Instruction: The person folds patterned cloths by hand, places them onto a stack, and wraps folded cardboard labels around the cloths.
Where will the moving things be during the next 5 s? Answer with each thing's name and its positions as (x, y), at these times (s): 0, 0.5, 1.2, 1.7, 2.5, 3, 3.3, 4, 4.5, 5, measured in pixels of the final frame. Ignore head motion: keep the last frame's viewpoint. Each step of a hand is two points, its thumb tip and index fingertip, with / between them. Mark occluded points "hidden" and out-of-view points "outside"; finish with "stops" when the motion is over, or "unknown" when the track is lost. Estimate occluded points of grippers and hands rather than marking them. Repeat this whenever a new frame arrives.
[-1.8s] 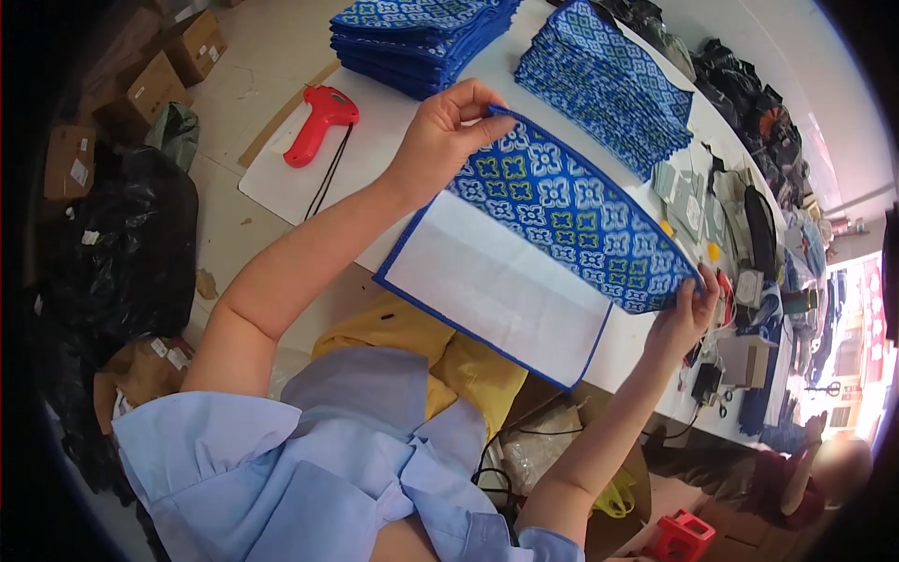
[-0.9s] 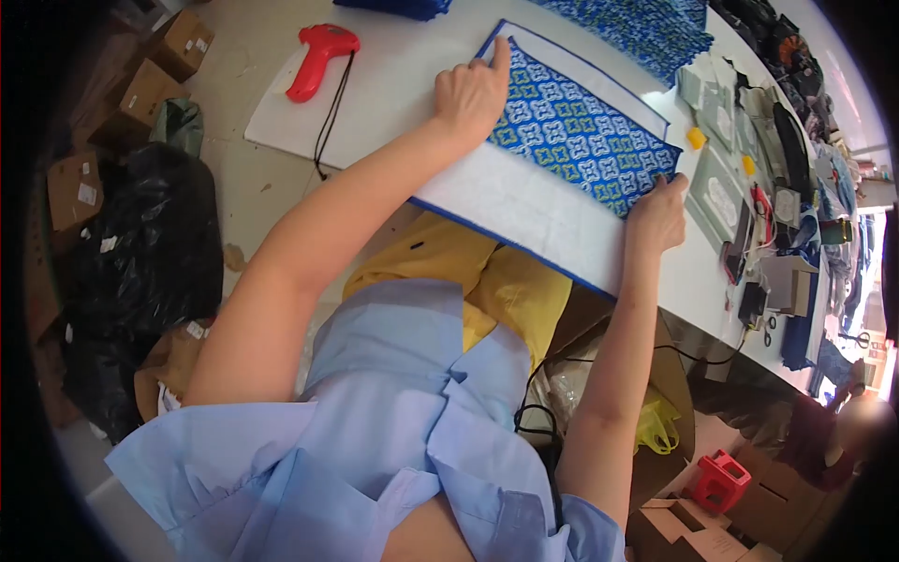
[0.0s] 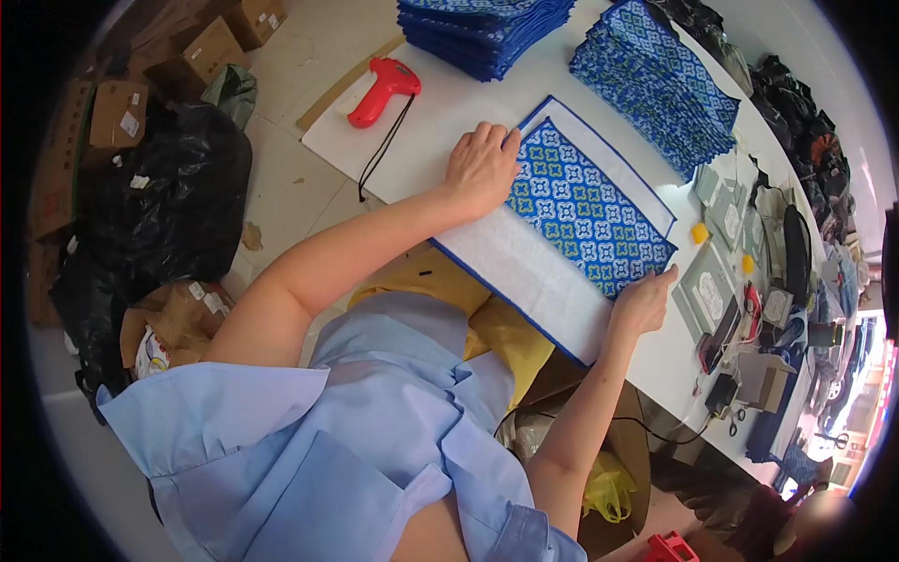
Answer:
blue patterned cloth: (586, 211) (589, 215) (628, 186) (689, 73) (675, 69) stops
blue patterned cloth: (534, 274) (534, 274) (534, 274) (534, 274) (534, 274) (534, 274) (534, 274) (567, 218) (578, 212) (573, 224)
left hand: (520, 164)/(520, 127) (538, 154)/(524, 135) (573, 102)/(562, 105) (634, 7)/(626, 2) (668, 46)/(655, 37) (652, 139)/(652, 120) unknown
right hand: (655, 274)/(672, 270) (658, 265)/(657, 273) (703, 258)/(699, 260) (746, 115)/(749, 125) (687, 85)/(691, 73) (618, 214)/(641, 165) (535, 325)/(536, 289) (574, 296)/(570, 298) (646, 352)/(651, 341) (669, 261)/(672, 257)

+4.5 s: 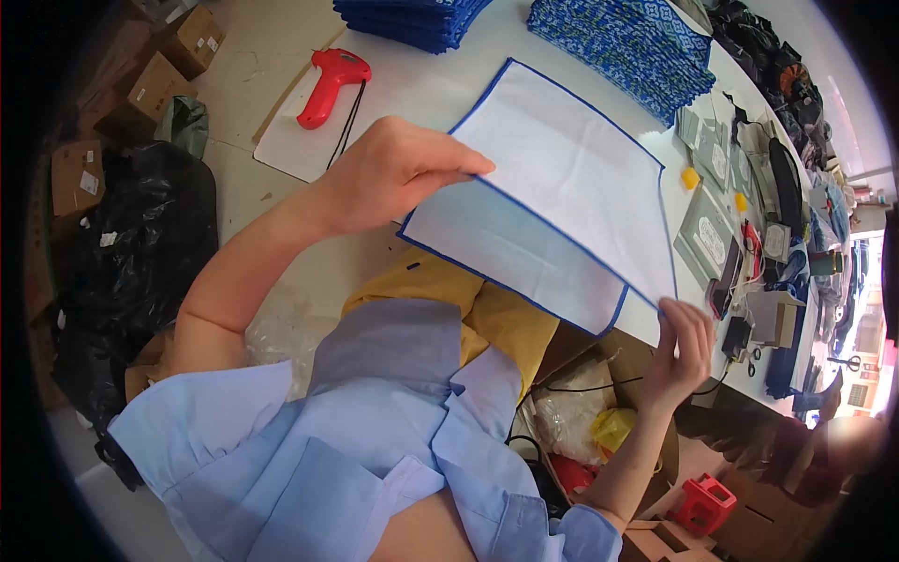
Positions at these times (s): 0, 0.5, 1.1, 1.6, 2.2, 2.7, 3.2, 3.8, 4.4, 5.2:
blue patterned cloth: (569, 176) (560, 189) (562, 169) (562, 164) (564, 157) (566, 151) (566, 159) (582, 148) (569, 148) (582, 159)
left hand: (457, 177)/(484, 167) (499, 110)/(498, 100) (507, 89)/(505, 76) (510, 90)/(514, 75) (534, 76)/(536, 70) (517, 63)/(516, 67) (513, 77)/(504, 71) (509, 85)/(502, 78) (600, 190)/(602, 151) (521, 102)/(504, 91)
right hand: (666, 315)/(670, 303) (668, 212)/(670, 208) (649, 179)/(661, 175) (650, 182)/(663, 167) (656, 181)/(668, 152) (673, 174)/(668, 173) (654, 168)/(663, 180) (665, 189)/(666, 200) (657, 194)/(658, 202) (668, 200)/(668, 211)

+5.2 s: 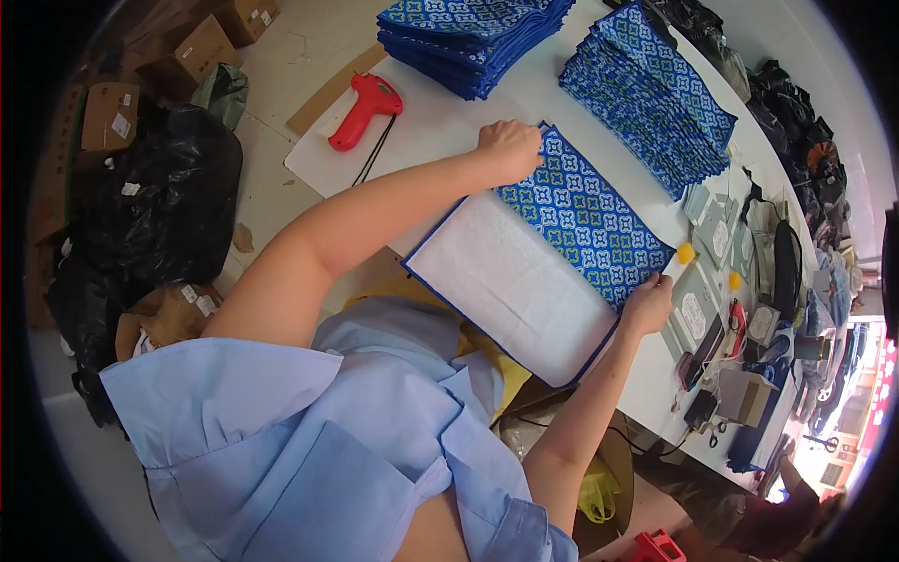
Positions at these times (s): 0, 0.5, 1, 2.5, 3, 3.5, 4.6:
blue patterned cloth: (586, 218) (587, 220) (588, 220) (578, 223) (672, 149) (671, 80) (673, 99)
left hand: (535, 161)/(522, 146) (549, 152)/(539, 150) (537, 154)/(523, 152) (535, 156)/(519, 154) (615, 58)/(604, 53) (612, 16)/(608, 13) (582, 246)/(607, 223)
right hand: (657, 273)/(656, 282) (660, 274)/(656, 281) (665, 274)/(664, 279) (656, 273)/(653, 284) (745, 239)/(739, 243) (726, 135)/(729, 144) (525, 359)/(537, 318)

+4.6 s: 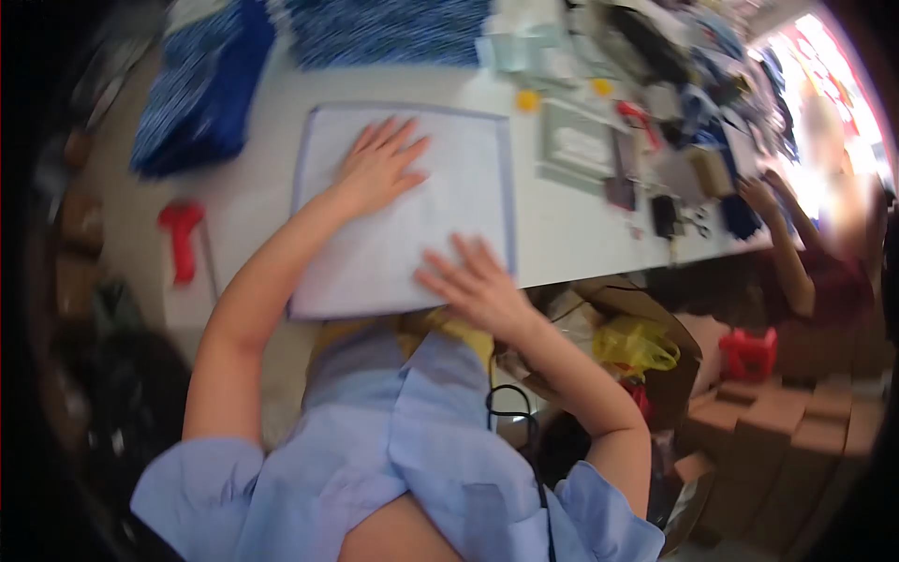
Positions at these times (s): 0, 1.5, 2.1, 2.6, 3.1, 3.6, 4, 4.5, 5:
blue patterned cloth: (407, 211) (396, 184) (406, 150) (404, 148) (409, 146) (389, 148) (399, 151) (391, 150) (386, 153)
left hand: (418, 177)/(424, 139) (314, 247)/(320, 236) (330, 114)/(321, 107) (321, 108)/(319, 101) (387, 146)/(374, 112) (360, 142)/(344, 108) (365, 162)/(355, 126) (384, 203)/(377, 159) (346, 194)/(334, 161)
right hand: (449, 311)/(422, 272) (518, 247)/(512, 240) (491, 112)/(502, 108) (494, 114)/(503, 98) (499, 109)/(502, 88) (456, 106)/(467, 79) (491, 175)/(501, 144) (501, 188)/(510, 173) (508, 199)/(515, 171)

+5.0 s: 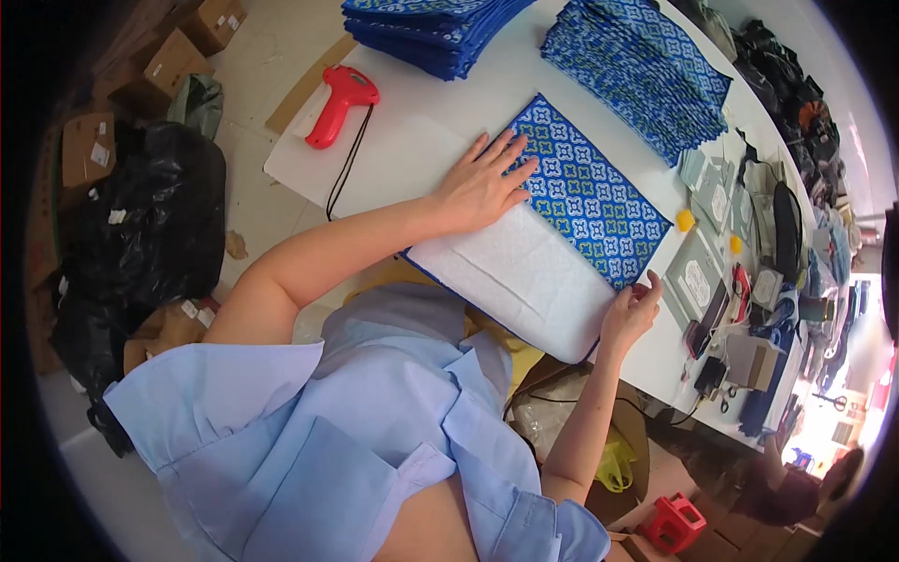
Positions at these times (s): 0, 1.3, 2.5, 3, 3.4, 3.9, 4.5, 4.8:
blue patterned cloth: (583, 192) (563, 279) (558, 272) (558, 270) (558, 272) (561, 272) (578, 263) (613, 260)
left hand: (524, 194)/(531, 159) (512, 187)/(513, 166) (539, 177)/(536, 181) (534, 171)/(528, 178) (524, 172)/(526, 175) (524, 169)/(527, 171) (524, 162)/(530, 170) (528, 152)/(545, 155)
right hand: (629, 290)/(648, 273) (633, 359)/(644, 349) (658, 307)/(644, 308) (642, 306)/(639, 308) (642, 312)/(645, 309) (653, 312)/(651, 309) (686, 336)/(680, 333) (717, 361)/(711, 354)

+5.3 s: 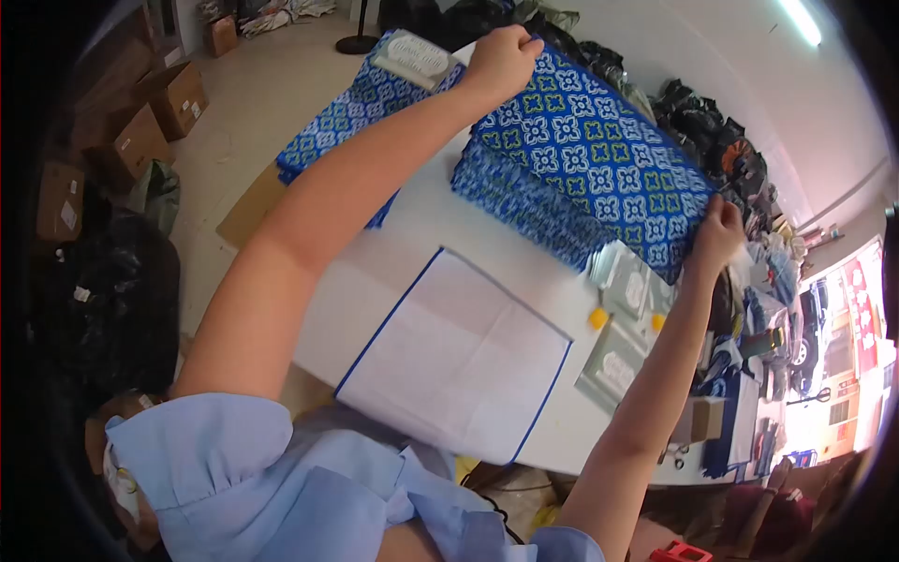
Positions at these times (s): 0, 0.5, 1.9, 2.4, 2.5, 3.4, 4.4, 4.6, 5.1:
blue patterned cloth: (601, 155) (563, 147) (546, 172) stops
blue patterned cloth: (461, 354) (461, 354) (461, 354) (469, 347) (469, 347) (451, 321) (434, 335) (453, 345) (500, 334)
left hand: (541, 47)/(528, 51) (511, 77)/(507, 80) (486, 337)/(504, 313) (435, 240)/(433, 226) (434, 246)/(433, 233) (446, 222)/(457, 237) (466, 247)/(471, 236) (478, 276)/(483, 256) (485, 272)/(497, 253)
right hand: (716, 195)/(711, 203) (636, 168)/(640, 174) (486, 451)/(481, 434) (521, 444)/(549, 435) (515, 442)/(545, 434) (389, 361)/(386, 339) (413, 367)/(436, 334) (550, 305)/(560, 280) (616, 381)/(636, 363)

